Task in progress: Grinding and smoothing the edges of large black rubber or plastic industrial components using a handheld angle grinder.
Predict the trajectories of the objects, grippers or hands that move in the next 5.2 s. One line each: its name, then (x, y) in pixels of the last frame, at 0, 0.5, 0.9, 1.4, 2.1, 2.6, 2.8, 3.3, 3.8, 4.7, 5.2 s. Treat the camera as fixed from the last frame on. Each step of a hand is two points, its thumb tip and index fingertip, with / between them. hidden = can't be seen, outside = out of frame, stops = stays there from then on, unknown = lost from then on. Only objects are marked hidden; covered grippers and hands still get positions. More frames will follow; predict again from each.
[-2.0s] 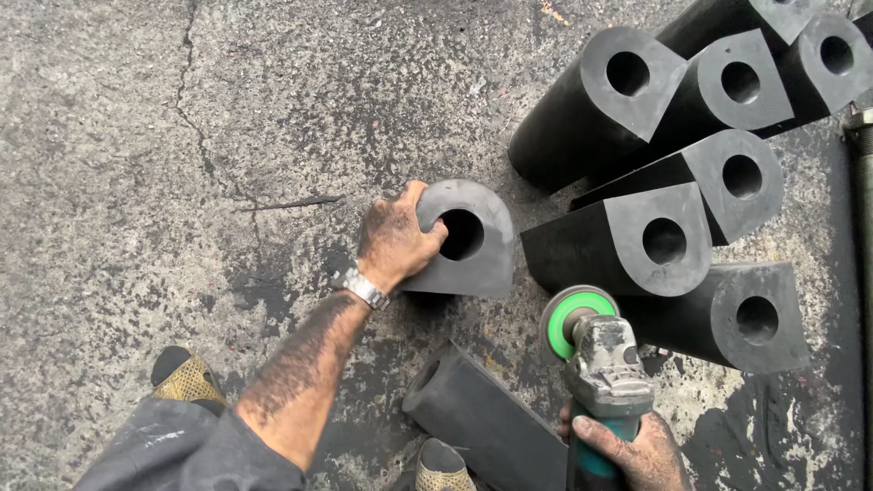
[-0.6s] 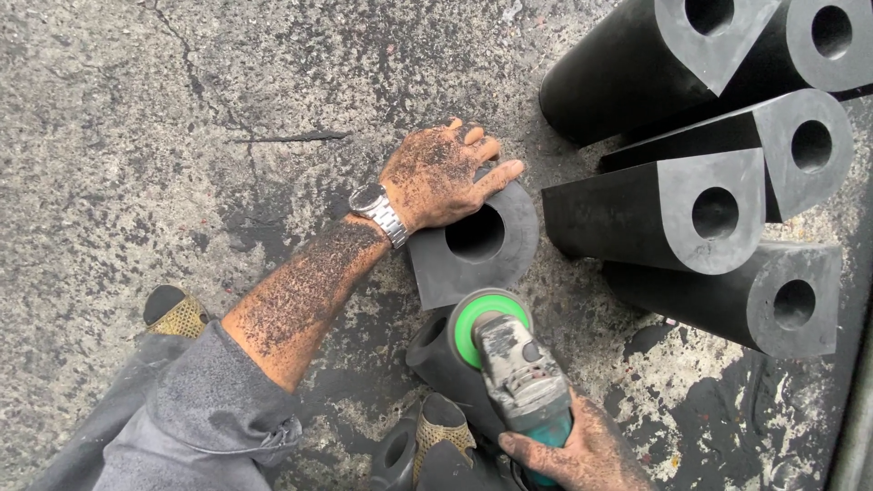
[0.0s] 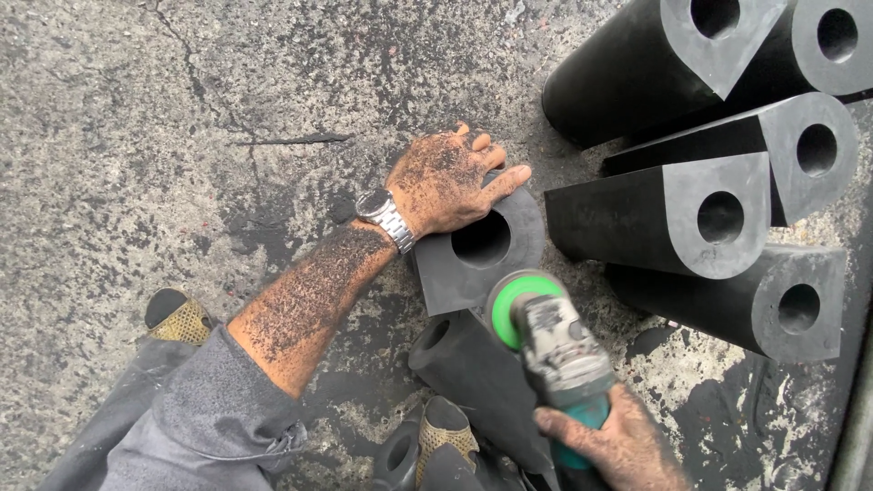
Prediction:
teal angle grinder with green disc: (566, 372) (537, 382) (539, 394) (580, 354) (552, 389) (548, 394) (603, 343) (581, 373) (690, 361) (600, 387) (555, 400)
left hand: (489, 192)/(525, 169) (492, 192)/(529, 171) (495, 191)/(530, 169) (493, 199)/(530, 167) (494, 192)/(531, 166) (497, 191)/(532, 168) (493, 192)/(533, 166) (494, 194)/(534, 167) (482, 209)/(424, 150) (457, 248)/(485, 159) (453, 252)/(481, 160)
right hand: (544, 407)/(581, 384) (519, 422)/(545, 367) (531, 434)/(551, 377) (554, 388)/(584, 363) (547, 435)/(561, 364) (546, 439)/(570, 374) (581, 388)/(602, 358) (568, 414)/(599, 377) (661, 389)/(669, 361) unknown

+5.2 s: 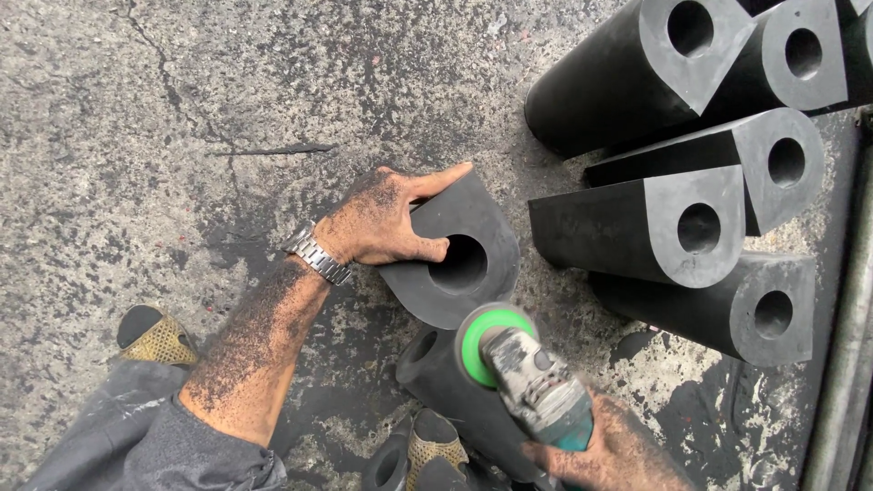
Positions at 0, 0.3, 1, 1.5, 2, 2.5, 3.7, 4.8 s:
black D-shaped rubber block: (453, 255) (454, 250) (454, 255) (455, 254) (457, 252) (460, 253) (439, 288) (442, 285)
teal angle grinder with green disc: (542, 397) (557, 388) (583, 355) (581, 345) (555, 369) (530, 391) (531, 410) (576, 372)
left hand: (444, 255)/(470, 162) (442, 252)/(469, 160) (444, 253)/(472, 160) (445, 253)/(473, 163) (446, 251)/(473, 162) (448, 253)/(477, 163) (441, 280)/(501, 224) (443, 281)/(501, 221)
right hand: (532, 441)/(559, 381) (558, 423)/(582, 382) (548, 401)/(580, 374) (550, 389)/(585, 364) (533, 413)/(574, 377) (518, 430)/(550, 372) (526, 458)/(541, 387) (548, 423)/(565, 376)

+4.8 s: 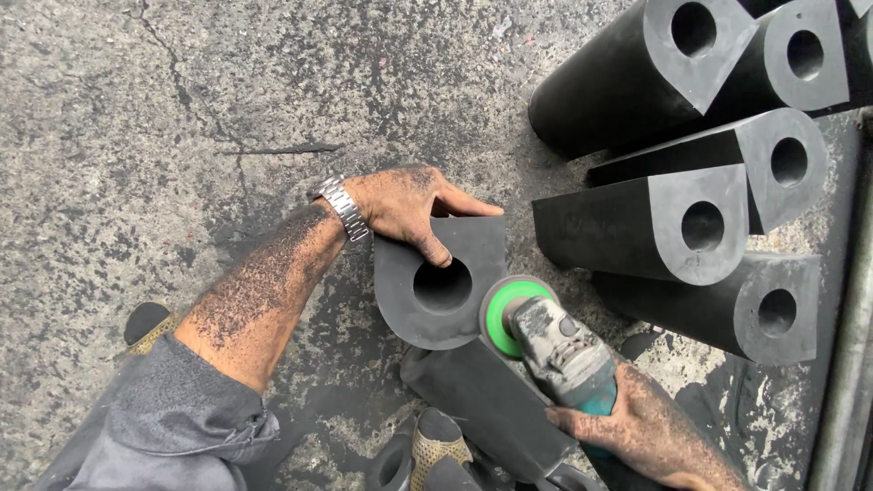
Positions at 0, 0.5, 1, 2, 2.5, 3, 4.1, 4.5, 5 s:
black D-shaped rubber block: (439, 280) (435, 285) (433, 283) (427, 282) (423, 275) (422, 280) (410, 269) (431, 279) (518, 311)
teal angle grinder with green disc: (573, 367) (581, 354) (575, 350) (539, 402) (507, 421) (587, 387) (473, 380) (576, 387) (570, 368)
left hand: (441, 275)/(497, 217) (438, 277)/(493, 218) (441, 276)/(493, 219) (437, 273)/(491, 216) (435, 268)/(491, 212) (445, 268)/(489, 213) (462, 216)/(476, 205) (445, 197)/(442, 199) (492, 314)/(446, 288)
right hand: (545, 416)/(562, 372) (559, 398)/(587, 362) (551, 402)/(567, 352) (536, 447)/(548, 378) (568, 398)/(540, 400) (575, 432)/(613, 379) (494, 396)/(493, 357) (553, 429)/(579, 373) (552, 384)/(553, 373)

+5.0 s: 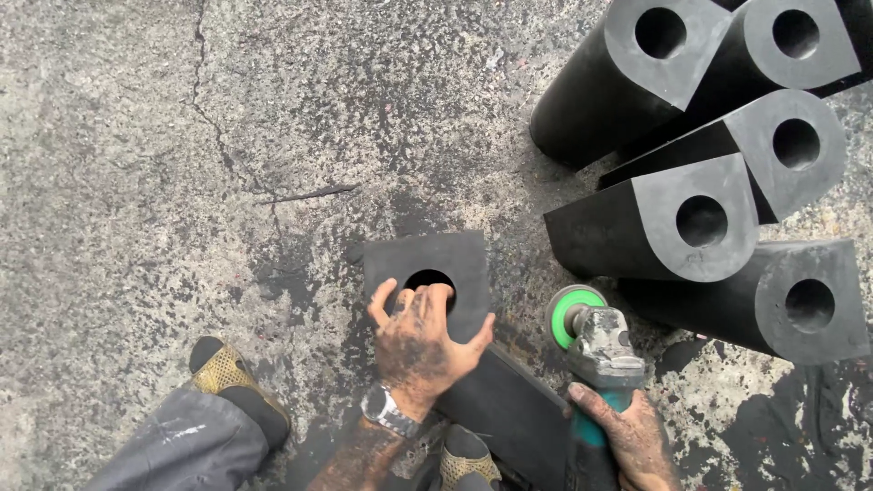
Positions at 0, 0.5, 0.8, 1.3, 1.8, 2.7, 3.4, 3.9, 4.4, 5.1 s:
black D-shaped rubber block: (428, 289) (372, 261) (356, 249) (406, 212) (401, 229) (401, 229) (401, 229) (401, 229) (401, 229) (415, 231)
teal angle grinder with green disc: (600, 375) (578, 393) (559, 381) (515, 333) (429, 294) (334, 286) (424, 265) (485, 254) (485, 252) (540, 332)
left hand: (487, 314)/(441, 292) (336, 241)/(277, 238) (310, 234)/(280, 254) (355, 234)/(356, 226) (351, 292)/(346, 287) (320, 326)/(334, 317) (401, 296)/(407, 289) (456, 272)/(461, 273) (458, 273)/(464, 272) (366, 264)/(335, 256)
right hand: (578, 390)/(586, 382) (557, 411)/(563, 406) (538, 403)/(545, 398) (489, 353)/(499, 343) (406, 320)/(430, 290) (310, 307)/(335, 289) (405, 278)/(423, 270) (465, 261)/(475, 260) (468, 258)/(477, 255) (532, 348)/(533, 341)

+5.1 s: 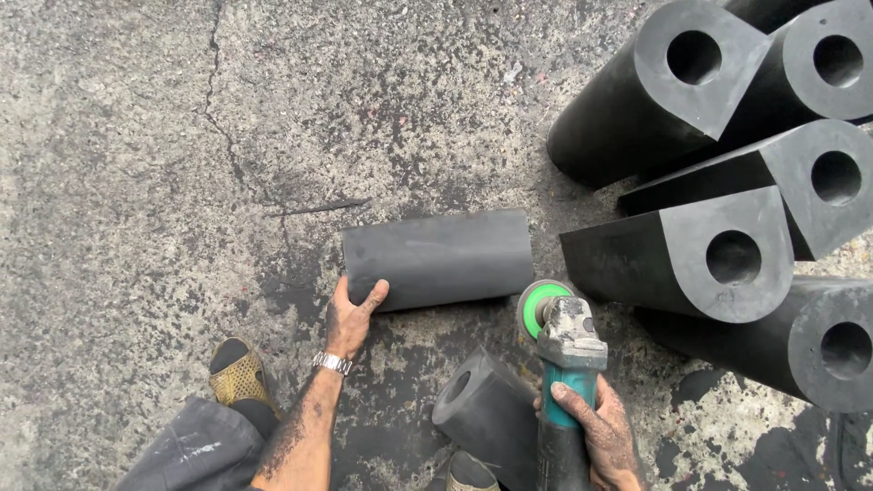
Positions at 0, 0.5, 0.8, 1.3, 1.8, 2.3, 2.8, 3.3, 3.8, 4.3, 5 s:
black D-shaped rubber block: (438, 261) (407, 230) (411, 218) (408, 230) (409, 213) (405, 214) (407, 212) (405, 212) (400, 212) stops
teal angle grinder with green disc: (567, 371) (562, 372) (554, 382) (513, 376) (429, 352) (421, 358) (415, 354) (448, 335) (499, 292) (501, 294) (549, 258)
left hand: (386, 291)/(355, 277) (358, 278)/(355, 278) (385, 265)/(378, 271) (329, 219)/(348, 226) (346, 216)/(354, 222) (348, 216)/(354, 226) (346, 215)/(354, 229) (346, 213)/(353, 229) (338, 216)/(344, 233) stops
right hand: (559, 390)/(559, 379) (555, 397)/(555, 381) (542, 401)/(545, 386) (498, 410)/(520, 379) (412, 388)/(443, 333) (410, 396)/(451, 341) (402, 396)/(432, 342) (424, 367)/(454, 336) (476, 315)/(501, 294) (480, 321)/(502, 299) (529, 267)/(545, 262)

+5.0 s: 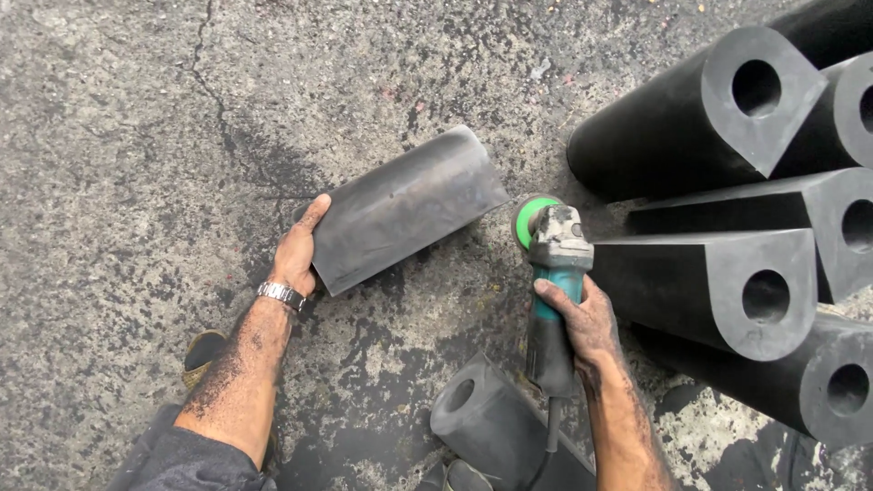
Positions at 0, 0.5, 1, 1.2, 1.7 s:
black D-shaped rubber block: (405, 209) (399, 205) (388, 204) (397, 216) (548, 249)
teal angle grinder with green disc: (557, 277) (580, 399) (588, 421) (596, 423) (582, 430)
left hand: (325, 202)/(334, 215) (488, 217)/(473, 166) (474, 229)/(475, 236) (455, 260)/(455, 234) (542, 299)/(535, 241)
right hand: (539, 285)/(548, 278) (566, 417)/(569, 407) (577, 442)/(574, 428) (589, 449)/(581, 430) (567, 460)/(566, 436)

